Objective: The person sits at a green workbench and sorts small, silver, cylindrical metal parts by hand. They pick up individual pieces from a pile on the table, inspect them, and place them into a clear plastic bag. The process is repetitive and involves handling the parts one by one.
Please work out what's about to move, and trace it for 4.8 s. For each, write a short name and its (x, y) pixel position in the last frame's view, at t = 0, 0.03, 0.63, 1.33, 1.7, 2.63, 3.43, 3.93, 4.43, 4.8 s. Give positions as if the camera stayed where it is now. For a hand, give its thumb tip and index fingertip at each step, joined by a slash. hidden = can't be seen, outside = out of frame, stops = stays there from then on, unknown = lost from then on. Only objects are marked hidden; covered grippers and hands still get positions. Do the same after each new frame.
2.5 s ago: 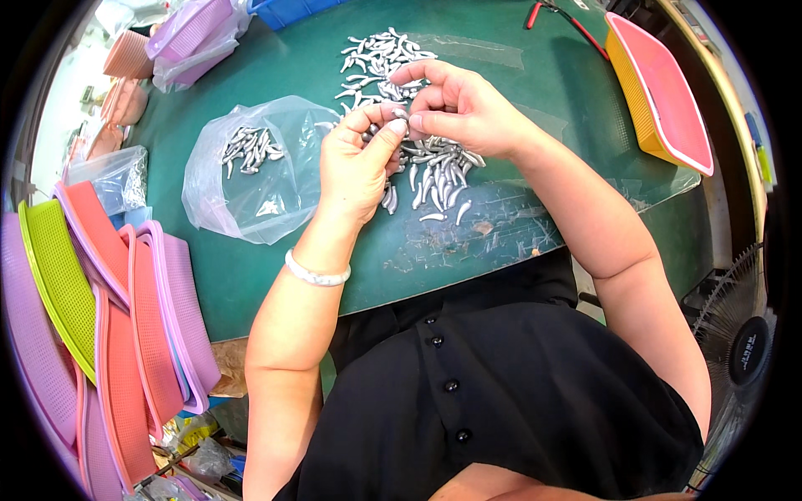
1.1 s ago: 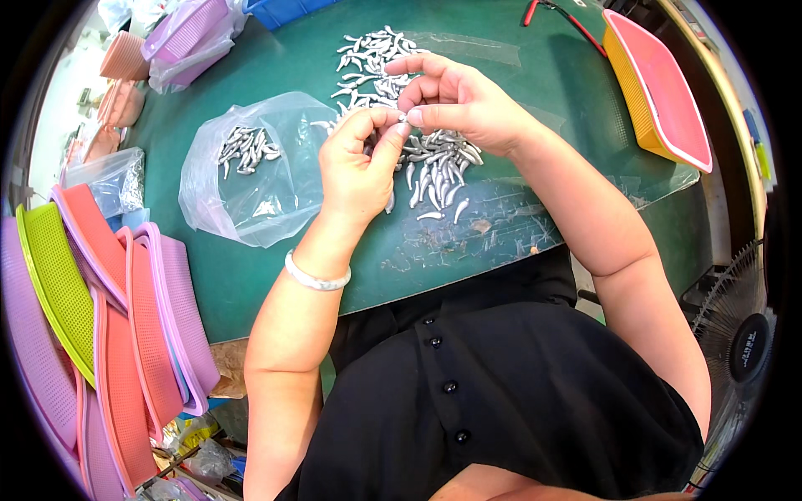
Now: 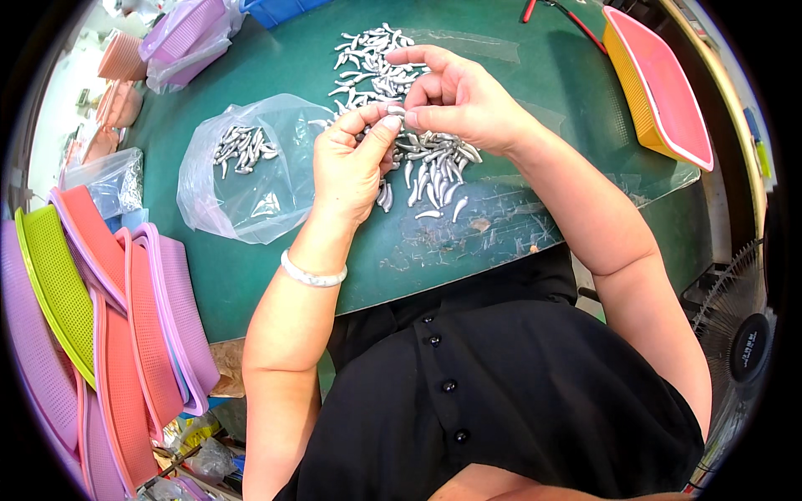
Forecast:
small curved silver metal part: (396, 110) (396, 110) (395, 108) (396, 109) (397, 112) (400, 122) (400, 115) (414, 80) hidden hidden
left hand: (395, 120)/(396, 111) (395, 119)/(395, 111) (389, 116)/(391, 110) (392, 117)/(395, 107) (392, 116)/(396, 111) (395, 122)/(398, 126) (394, 123)/(403, 130) (393, 122)/(405, 133) (376, 119)/(392, 124) (358, 112)/(378, 112)
right hand: (410, 119)/(389, 64) (410, 119)/(389, 63) (409, 116)/(391, 64) (406, 117)/(388, 77) (405, 121)/(386, 81) (410, 115)/(385, 63) (410, 111)/(386, 65) (417, 66)/(407, 46) outside (430, 52)/(405, 32)

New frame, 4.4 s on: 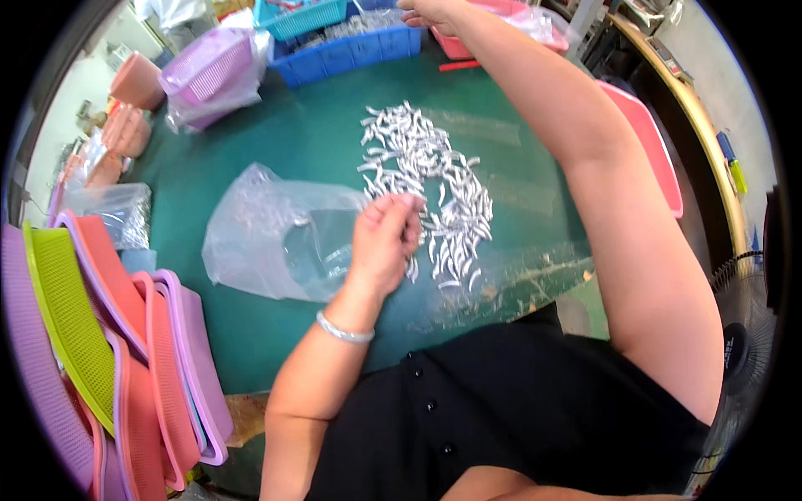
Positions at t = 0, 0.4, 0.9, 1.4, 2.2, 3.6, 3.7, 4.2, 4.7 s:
small curved silver metal part: hidden hidden (417, 188) (422, 195) (402, 195) hidden hidden hidden hidden
small curved silver metal part: hidden hidden hidden hidden hidden (428, 198) (428, 198) (424, 198) (401, 201)
left hand: (407, 201)/(420, 206) (392, 194)/(409, 195) (419, 199)/(415, 180) (426, 204)/(425, 191) (393, 191)/(408, 190) (430, 210)/(424, 192) (429, 209)/(424, 193) (408, 197)/(416, 203) (392, 195)/(404, 208)
right hand: (401, 8)/outside (445, 134)/(424, 113) (431, 185)/(416, 159) (431, 197)/(414, 170) (452, 223)/(423, 201) (441, 185)/(427, 167) (442, 185)/(428, 166) (442, 188)/(423, 172) (455, 217)/(419, 186)

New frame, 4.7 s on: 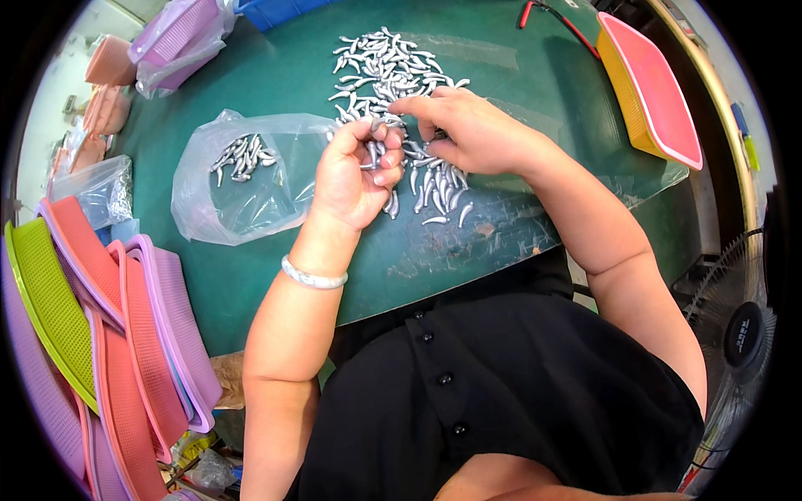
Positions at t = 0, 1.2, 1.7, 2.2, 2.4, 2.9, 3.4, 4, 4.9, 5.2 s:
small curved silver metal part: hidden hidden (403, 122) (402, 122) (390, 114) (400, 120) (386, 124) hidden hidden hidden
handful of silver metal parts: (373, 154) (365, 163) (370, 149) (369, 148) (372, 154) (378, 170) (372, 164) (373, 157) (382, 160) (376, 153)
left hand: (364, 120)/(378, 132) (345, 132)/(360, 148) (409, 132)/(399, 118) (405, 128)/(400, 114) (389, 120)/(387, 107) (384, 120)/(394, 116) (376, 124)/(390, 121) (375, 125)/(386, 122) (382, 119)/(403, 133) (391, 123)/(400, 128)
right hand: (442, 143)/(397, 109) (427, 145)/(390, 119) (420, 125)/(402, 58) (417, 128)/(399, 59) (417, 126)/(399, 64) (420, 126)/(407, 58) (423, 127)/(398, 71) (439, 132)/(404, 116) (423, 122)/(399, 99) (418, 128)/(390, 89)

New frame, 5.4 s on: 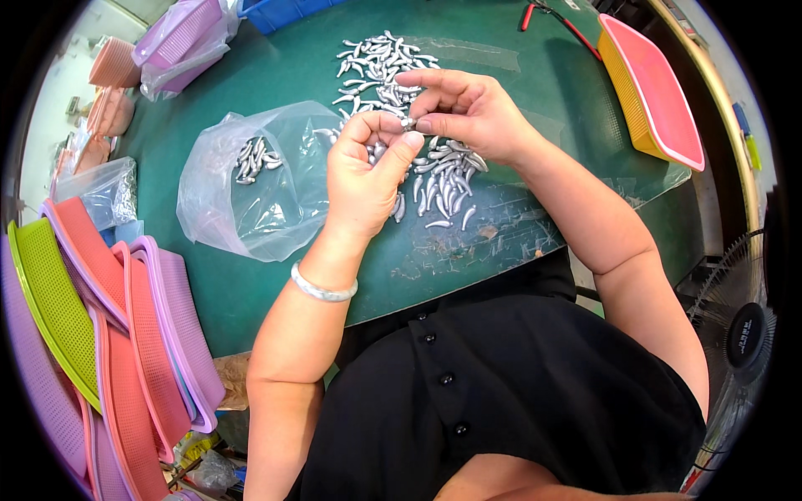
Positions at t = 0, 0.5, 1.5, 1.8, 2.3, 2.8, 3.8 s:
small curved silver metal part: (409, 123) (407, 118) (391, 126) (393, 125) (410, 128) hidden hidden
handful of silver metal parts: (376, 152) (372, 151) (384, 166) (385, 167) (397, 170) (376, 169) hidden
left hand: (412, 136)/(403, 128) (408, 133)/(400, 124) (380, 125)/(398, 132) (382, 125)/(401, 133) (396, 129)/(416, 141) (387, 143)/(398, 122) (420, 144)/(418, 125)
right hand: (425, 128)/(399, 82) (428, 118)/(411, 63) (429, 129)/(404, 68) (429, 128)/(405, 66) (429, 124)/(408, 72) (646, 50)/(642, 33) (458, 114)/(441, 87)

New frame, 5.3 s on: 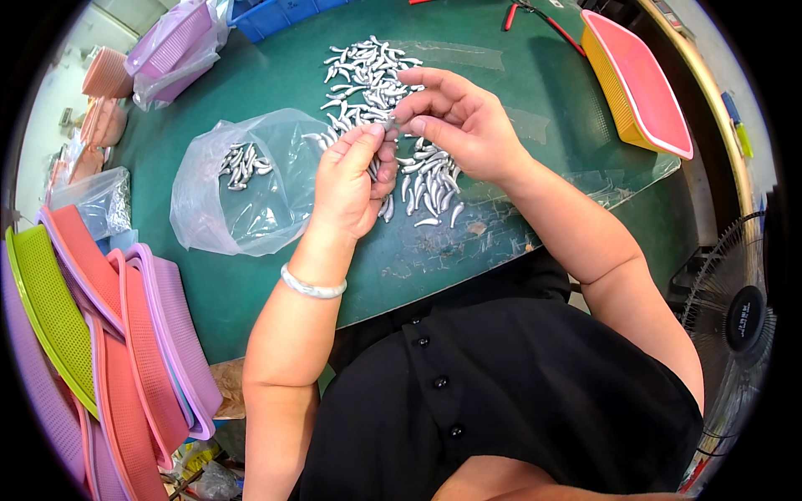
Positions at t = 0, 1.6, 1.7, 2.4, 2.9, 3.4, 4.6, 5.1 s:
small curved silver metal part: hidden hidden hidden (416, 134) (407, 127) (401, 130) (388, 134) (380, 142)
left hand: (375, 127)/(389, 133) (360, 128)/(376, 129) (357, 128)/(374, 130) (394, 138)/(396, 131) (401, 137)/(400, 144) (405, 141)/(394, 130) (373, 133)/(395, 135) (367, 136)/(387, 138)
right hand: (417, 122)/(402, 77) (437, 108)/(417, 79) (438, 109)/(416, 84) (433, 133)/(406, 97) (420, 136)/(397, 86) (418, 132)/(398, 86) (419, 151)/(401, 73) (424, 137)/(404, 65)

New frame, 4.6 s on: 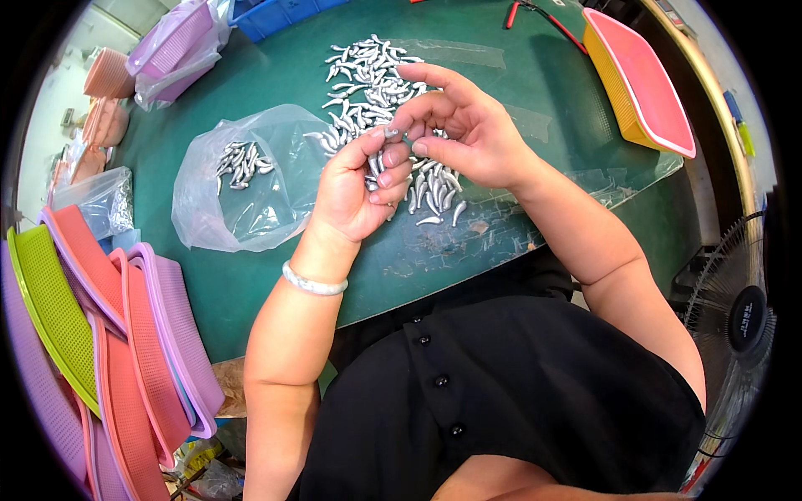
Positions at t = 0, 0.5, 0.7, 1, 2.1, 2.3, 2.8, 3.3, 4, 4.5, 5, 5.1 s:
small curved silver metal part: hidden hidden hidden hidden (422, 135) (413, 132) (402, 125) (405, 127) (404, 136) (404, 142) hidden hidden
handful of silver metal parts: (375, 169) (373, 168) (368, 160) (368, 163) (384, 161) (384, 163) (384, 168) (384, 174) (389, 179) (393, 181) (375, 163) (373, 164)
left hand: (375, 132)/(396, 134) (369, 134)/(389, 136) (355, 129)/(373, 133) (364, 127)/(380, 122) (423, 151)/(420, 136) (404, 137)/(407, 137) (391, 126)/(399, 126) (390, 132)/(399, 132) (396, 140)/(408, 147) (399, 142)/(415, 149) (372, 129)/(389, 124) (372, 131)/(388, 125)
right hand: (420, 149)/(402, 71) (425, 135)/(405, 63) (436, 138)/(401, 100) (445, 144)/(408, 114) (432, 140)/(405, 76) (426, 136)/(404, 72) (423, 134)/(409, 71) (425, 131)/(418, 63) (422, 137)/(406, 81) (422, 137)/(400, 81) (454, 155)/(409, 126) (457, 153)/(411, 124)

